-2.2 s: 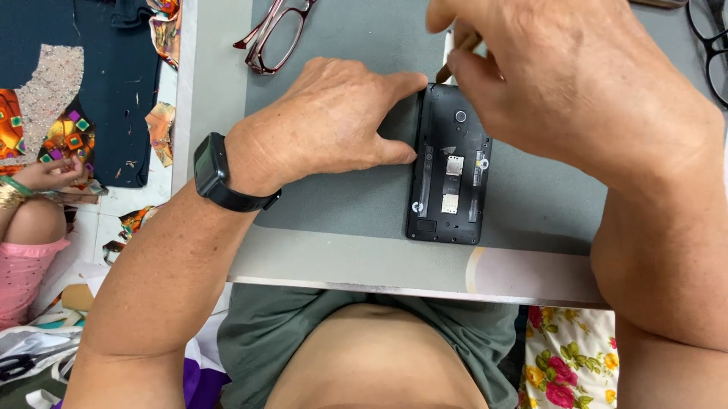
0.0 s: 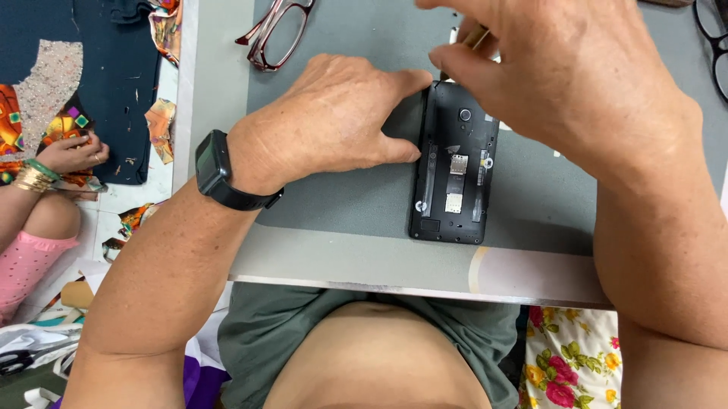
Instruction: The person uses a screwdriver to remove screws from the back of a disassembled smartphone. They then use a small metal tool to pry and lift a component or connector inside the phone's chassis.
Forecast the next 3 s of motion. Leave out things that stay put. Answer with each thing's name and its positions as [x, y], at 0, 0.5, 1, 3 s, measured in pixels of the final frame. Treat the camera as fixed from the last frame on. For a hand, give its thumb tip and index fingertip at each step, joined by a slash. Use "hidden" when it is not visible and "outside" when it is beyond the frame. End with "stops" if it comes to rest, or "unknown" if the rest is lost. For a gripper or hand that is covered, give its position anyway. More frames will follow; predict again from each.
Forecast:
small brass-colored screwdriver: [472, 41] [470, 44] [468, 48] [462, 56]
left hand: [411, 150]/[412, 94] [410, 152]/[408, 96] [411, 151]/[415, 88] [412, 151]/[423, 77]

